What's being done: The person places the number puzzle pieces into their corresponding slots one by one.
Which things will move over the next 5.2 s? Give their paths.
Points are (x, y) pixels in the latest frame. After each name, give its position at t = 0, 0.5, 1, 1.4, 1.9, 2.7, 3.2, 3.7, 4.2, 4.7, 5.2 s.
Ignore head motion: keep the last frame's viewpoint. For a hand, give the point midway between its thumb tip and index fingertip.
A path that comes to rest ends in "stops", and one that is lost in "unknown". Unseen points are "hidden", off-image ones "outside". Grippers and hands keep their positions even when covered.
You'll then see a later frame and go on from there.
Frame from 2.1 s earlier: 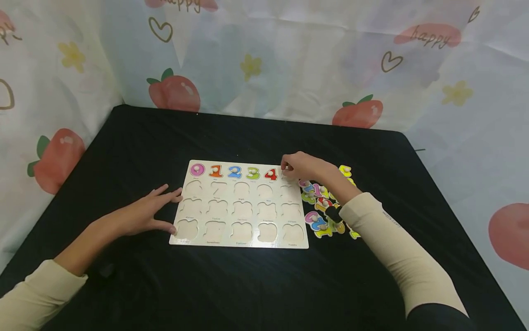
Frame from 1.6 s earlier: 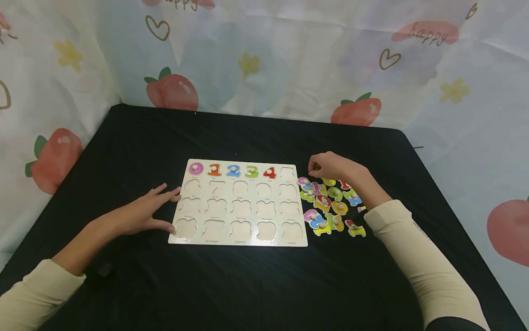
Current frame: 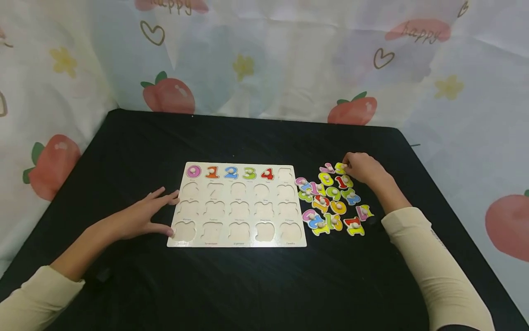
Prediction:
yellow number 5 puzzle piece: (341, 168) (339, 166) (324, 166) (310, 167) (291, 172) (284, 174) stops
right hand: (352, 167) (350, 164) (336, 163) (321, 166) (301, 171) (293, 174) (297, 172) (325, 163) (338, 166) (338, 170) (342, 172)

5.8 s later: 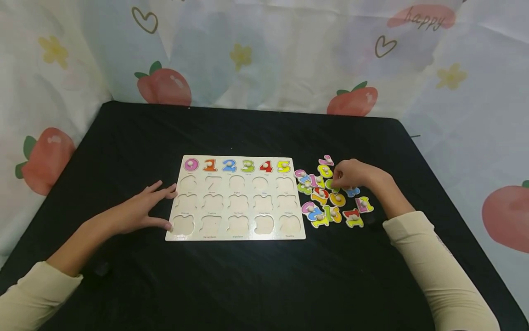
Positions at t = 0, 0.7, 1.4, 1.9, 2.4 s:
green number 6 puzzle piece: (332, 185) (323, 173) (318, 174) (298, 174) hidden
right hand: (342, 186) (333, 175) (327, 174) (305, 173) unknown

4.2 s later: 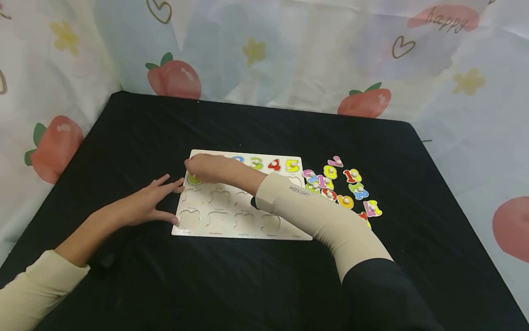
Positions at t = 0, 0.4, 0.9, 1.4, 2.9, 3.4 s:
right hand: (203, 172) (201, 174) (203, 176) (201, 177) (226, 162) unknown

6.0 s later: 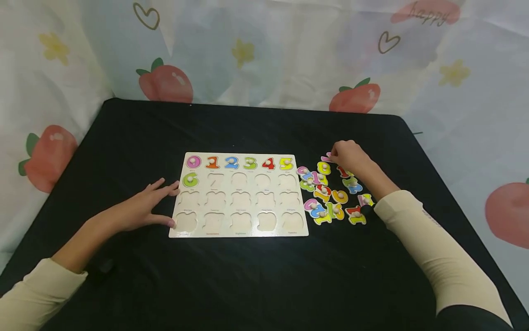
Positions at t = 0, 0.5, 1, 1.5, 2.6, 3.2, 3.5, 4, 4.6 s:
pink number 7 puzzle piece: (328, 157) (327, 155) (315, 154) (292, 161) (247, 180) (226, 181) (222, 179) (218, 180) (216, 179)
right hand: (339, 158) (338, 154) (325, 152) (302, 160) (258, 179) (238, 177) (235, 176) (229, 177) (228, 177)

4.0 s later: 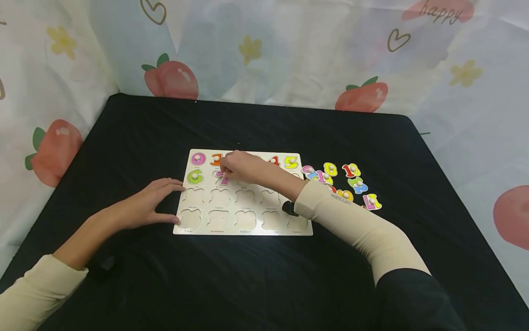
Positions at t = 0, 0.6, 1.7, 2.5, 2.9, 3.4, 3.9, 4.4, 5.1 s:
yellow number 8 puzzle piece: (331, 169) (331, 169) (331, 169) (331, 169) (331, 169) (331, 169) (317, 161) (271, 175) (247, 180)
right hand: (234, 176) (233, 175) (288, 159) (327, 163) (336, 165) (340, 168) (326, 161) (282, 174) (259, 178)

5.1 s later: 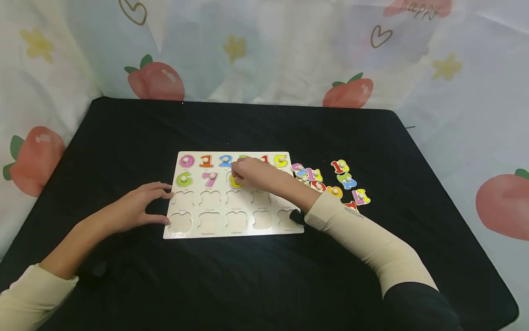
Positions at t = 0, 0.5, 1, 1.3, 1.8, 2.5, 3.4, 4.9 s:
orange number 9 puzzle piece: (335, 192) (335, 192) (335, 192) (335, 192) (335, 192) (334, 191) (296, 176) (257, 178)
right hand: (248, 178) (243, 177) (273, 164) (308, 161) (345, 182) (344, 191) (306, 177) (270, 178)

